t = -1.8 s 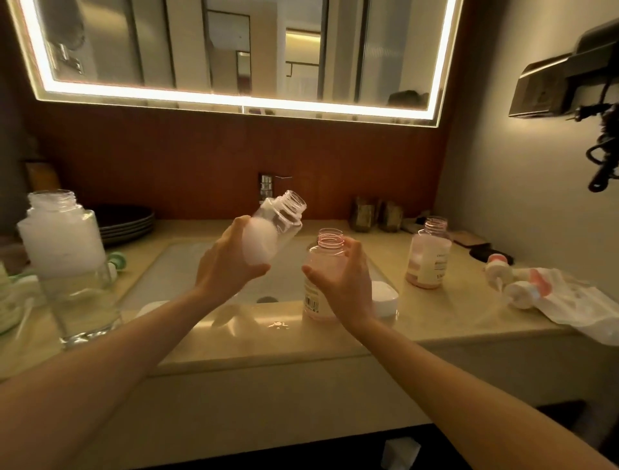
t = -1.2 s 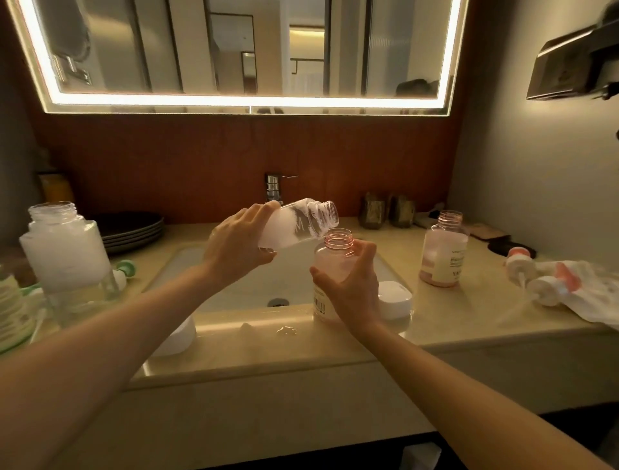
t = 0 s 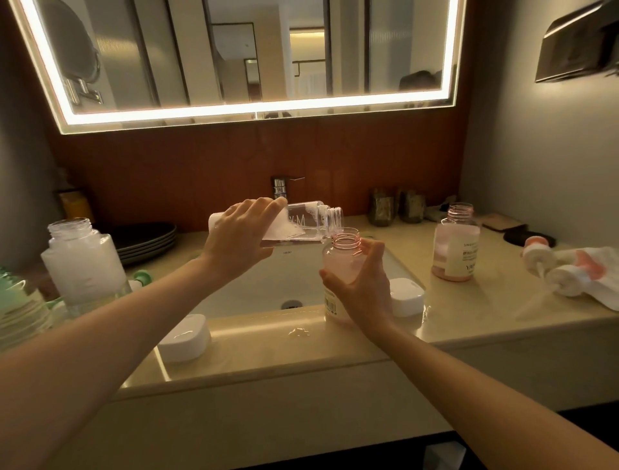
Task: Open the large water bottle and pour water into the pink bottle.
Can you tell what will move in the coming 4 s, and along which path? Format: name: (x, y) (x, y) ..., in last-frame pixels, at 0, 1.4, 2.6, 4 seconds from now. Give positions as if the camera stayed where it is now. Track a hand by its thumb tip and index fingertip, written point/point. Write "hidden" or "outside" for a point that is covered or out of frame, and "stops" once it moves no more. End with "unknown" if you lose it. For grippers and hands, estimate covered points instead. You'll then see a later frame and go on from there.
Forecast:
left hand: (276, 252)/(280, 204) (273, 242)/(284, 196) (271, 240)/(285, 195) (272, 233)/(286, 191)

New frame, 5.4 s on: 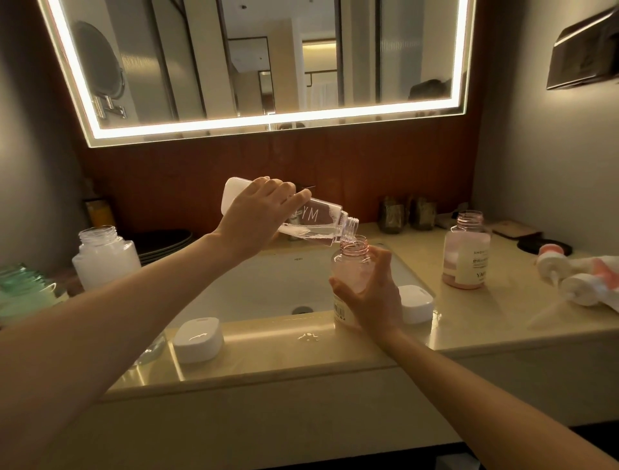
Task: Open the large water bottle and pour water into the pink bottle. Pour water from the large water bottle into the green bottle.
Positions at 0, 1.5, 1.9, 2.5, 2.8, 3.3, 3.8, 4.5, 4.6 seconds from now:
tall clear water bottle: (290, 211) (294, 213) (342, 204) (495, 241) (515, 245) (514, 259) (514, 259) hidden hidden
pink bottle: (352, 278) (358, 278) (432, 226) (562, 237) (558, 244) (568, 244) (568, 244) hidden hidden
left hand: (269, 218)/(297, 192) (272, 223)/(296, 192) (351, 236)/(326, 191) (498, 261)/(450, 228) (516, 271)/(469, 236) (514, 266)/(452, 224) (402, 210)/(380, 202) (94, 286)/(90, 286) (47, 304)/(26, 301)
right hand: (330, 277)/(365, 248) (332, 271)/(366, 242) (396, 221)/(436, 196) (502, 226)/(550, 208) (494, 241)/(536, 220) (516, 227)/(553, 206) (482, 169)/(501, 160) (136, 283)/(184, 235) (112, 297)/(166, 242)

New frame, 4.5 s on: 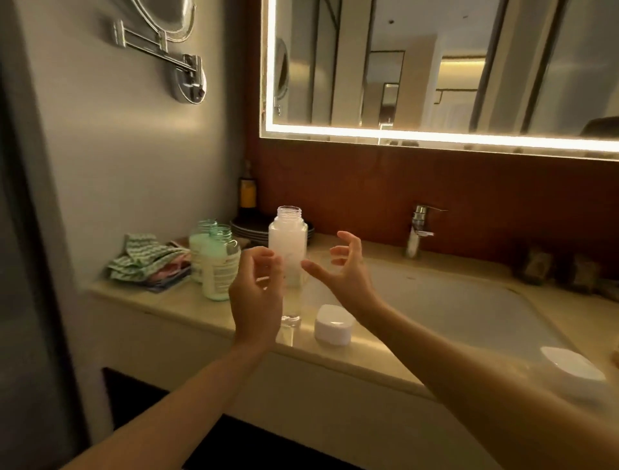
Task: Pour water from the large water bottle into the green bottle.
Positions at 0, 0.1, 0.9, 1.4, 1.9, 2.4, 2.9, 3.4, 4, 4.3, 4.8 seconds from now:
tall clear water bottle: (289, 265) (289, 265) (278, 267) (305, 230) (339, 243) (337, 246) (343, 243) (343, 239) stops
green bottle: (221, 265) (221, 265) (210, 261) (240, 240) (282, 281) stops
left hand: (278, 254)/(275, 253) (240, 257)/(228, 251) (229, 266)/(192, 244) (262, 248)/(225, 206) (299, 288)/(269, 249) stops
right hand: (300, 260)/(335, 230) (278, 265)/(317, 231) (252, 272)/(279, 247) (280, 238)/(309, 212) (323, 263)/(341, 229) (327, 266)/(333, 227) (332, 263)/(334, 221) (335, 260)/(333, 218) stops

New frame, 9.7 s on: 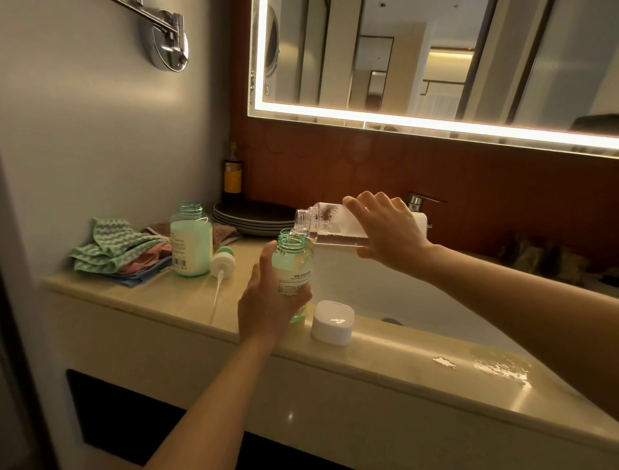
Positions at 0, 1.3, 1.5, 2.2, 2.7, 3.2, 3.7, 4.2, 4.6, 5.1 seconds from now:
tall clear water bottle: (359, 225) (359, 224) (359, 224) (348, 246) (340, 256) (328, 252) (326, 247) (336, 238) (339, 234) (341, 226)
green bottle: (292, 275) (293, 275) (292, 276) (280, 263) (243, 232) stops
green bottle: (192, 241) (192, 241) (192, 241) (192, 241) (192, 241) (190, 238) (192, 204) (267, 277) (274, 273) (274, 274)
left hand: (310, 286)/(271, 242) (311, 284)/(272, 242) (311, 284)/(271, 241) (298, 272)/(264, 232) (261, 230)/(216, 208) (216, 242)/(165, 214) (216, 208)/(172, 177) (292, 287)/(255, 241) (296, 277)/(253, 238) (297, 277)/(254, 238)
right hand: (355, 247)/(345, 200) (357, 243)/(344, 198) (356, 245)/(345, 200) (338, 266)/(350, 218) (323, 270)/(342, 233) (312, 269)/(328, 231) (313, 265)/(329, 226) (322, 259)/(337, 214) (331, 253)/(331, 207) (334, 245)/(328, 201)

